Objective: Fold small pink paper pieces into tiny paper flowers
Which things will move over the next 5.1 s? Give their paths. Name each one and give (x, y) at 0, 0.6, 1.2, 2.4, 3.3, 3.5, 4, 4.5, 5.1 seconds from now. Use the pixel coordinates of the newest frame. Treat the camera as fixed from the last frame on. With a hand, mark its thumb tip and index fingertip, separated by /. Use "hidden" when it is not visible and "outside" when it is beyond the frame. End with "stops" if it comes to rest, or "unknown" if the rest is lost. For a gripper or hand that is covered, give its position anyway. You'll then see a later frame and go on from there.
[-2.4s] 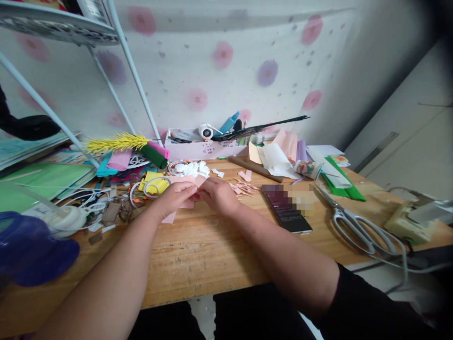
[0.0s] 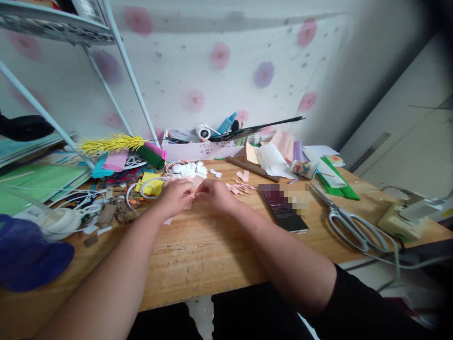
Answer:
right hand: (199, 196)/(199, 196) (198, 196)/(200, 196) (199, 196)/(201, 197) (201, 193)/(201, 194) (200, 191)/(198, 192) (202, 191)/(200, 193) (199, 191)/(198, 192) (199, 188)/(202, 192) (198, 187)/(199, 188)

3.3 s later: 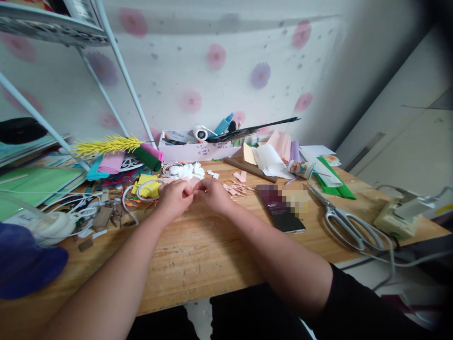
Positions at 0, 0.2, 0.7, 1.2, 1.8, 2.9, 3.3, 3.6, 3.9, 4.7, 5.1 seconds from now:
left hand: (193, 195)/(190, 197) (196, 197)/(193, 201) (193, 195)/(189, 198) (193, 196)/(190, 201) (196, 194)/(195, 198) (198, 198)/(197, 202) (196, 190)/(194, 193) (194, 187)/(193, 185) (194, 186)/(191, 186) (193, 189)/(192, 192) (194, 189)/(195, 194)
right hand: (197, 193)/(195, 194) (199, 193)/(196, 194) (196, 193)/(195, 194) (196, 190)/(199, 193) (195, 189)/(195, 190) (192, 192)/(198, 193) (189, 193)/(194, 187) (191, 191)/(195, 185) (195, 188)/(194, 189) (196, 189)/(196, 191) (198, 191)/(197, 192)

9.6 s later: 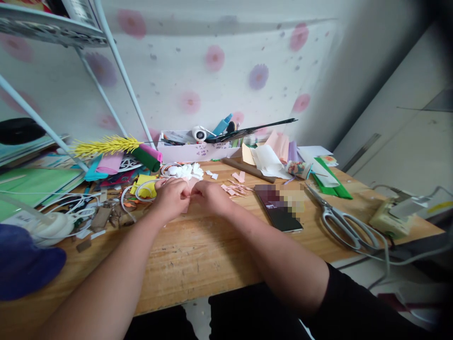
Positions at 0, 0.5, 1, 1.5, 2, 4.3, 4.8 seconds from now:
right hand: (195, 198)/(195, 198) (198, 194)/(198, 195) (196, 194)/(195, 194) (196, 195)/(196, 196) (197, 191)/(196, 193) (199, 189)/(200, 192) (200, 188)/(200, 191)

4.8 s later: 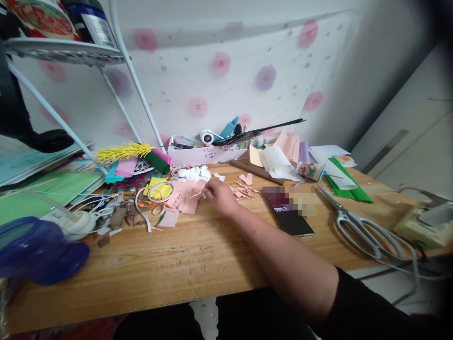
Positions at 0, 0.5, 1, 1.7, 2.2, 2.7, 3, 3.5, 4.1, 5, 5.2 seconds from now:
small pink paper piece: (202, 192) (198, 188) (195, 185) (204, 189) (202, 191) (198, 191) (201, 188) (202, 188) (224, 183) hidden hidden
small pink paper square: hidden hidden hidden hidden hidden hidden hidden hidden (186, 187) (198, 190) (200, 191)
right hand: (206, 190)/(207, 193) (223, 179)/(223, 181) (216, 192)/(215, 193) (208, 192)/(208, 194) (207, 192)/(207, 196) (213, 192)/(213, 191) (203, 191)/(202, 189) (209, 184)/(208, 184) (225, 182)/(222, 183) stops

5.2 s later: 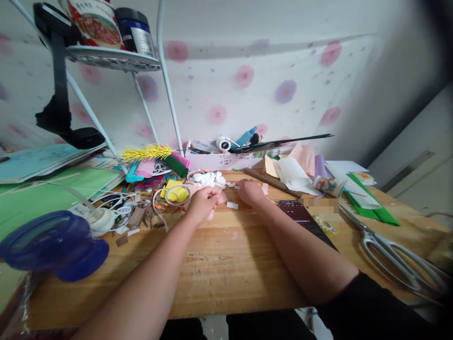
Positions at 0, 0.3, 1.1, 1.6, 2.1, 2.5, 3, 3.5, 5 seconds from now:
tiny white tape piece: (236, 186) (237, 186) (227, 191) (220, 195) hidden hidden hidden hidden hidden
left hand: (220, 197)/(220, 199) (220, 196)/(220, 198) (225, 196)/(225, 200) (223, 191)/(224, 195) (224, 198)/(221, 189) (226, 197)/(223, 189) (222, 192)/(221, 194) (223, 192)/(224, 195) (219, 195)/(220, 196)
right hand: (240, 190)/(239, 188) (242, 189)/(240, 188) (229, 190)/(228, 194) (225, 196)/(223, 194) (224, 196)/(221, 197) (224, 196)/(218, 195) (222, 193)/(222, 192) (224, 193)/(219, 193) (226, 188)/(228, 194)

